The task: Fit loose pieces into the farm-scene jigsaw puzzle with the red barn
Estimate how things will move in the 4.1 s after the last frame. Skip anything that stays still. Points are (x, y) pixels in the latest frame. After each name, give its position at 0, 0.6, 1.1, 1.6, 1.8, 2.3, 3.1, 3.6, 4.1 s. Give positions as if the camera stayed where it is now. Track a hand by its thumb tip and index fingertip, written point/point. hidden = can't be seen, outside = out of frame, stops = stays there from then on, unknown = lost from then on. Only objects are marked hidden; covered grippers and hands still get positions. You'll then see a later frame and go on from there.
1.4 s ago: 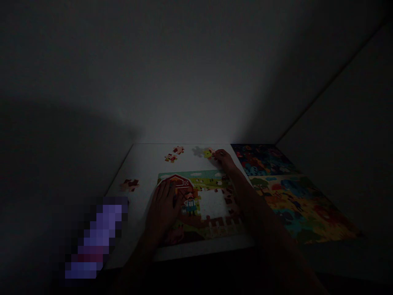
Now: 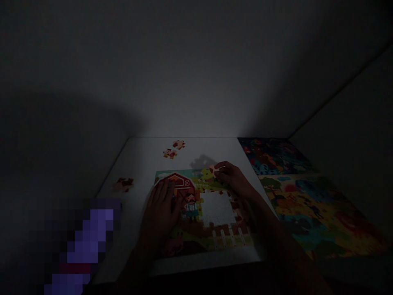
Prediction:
green and pink puzzle piece: (209, 173) (209, 173) (222, 161) (218, 161) stops
dark red and peach puzzle piece: (123, 184) (123, 184) (123, 184) (123, 184) (123, 184) (123, 184) (122, 186) (122, 184) (132, 180)
left hand: (180, 198)/(174, 183) (180, 199)/(175, 184) (179, 198)/(174, 183) (178, 198)/(174, 185) (178, 198)/(173, 184) (176, 197)/(174, 185) (181, 202)/(176, 186) (178, 201)/(175, 185) (175, 201)/(176, 192)
right hand: (214, 173)/(215, 170) (213, 173)/(215, 169) (225, 161)/(229, 158) (220, 160)/(221, 161) (200, 161)/(199, 160) (170, 157)/(171, 148) (125, 191)/(131, 182) (127, 192)/(131, 178) (140, 181)/(139, 175)

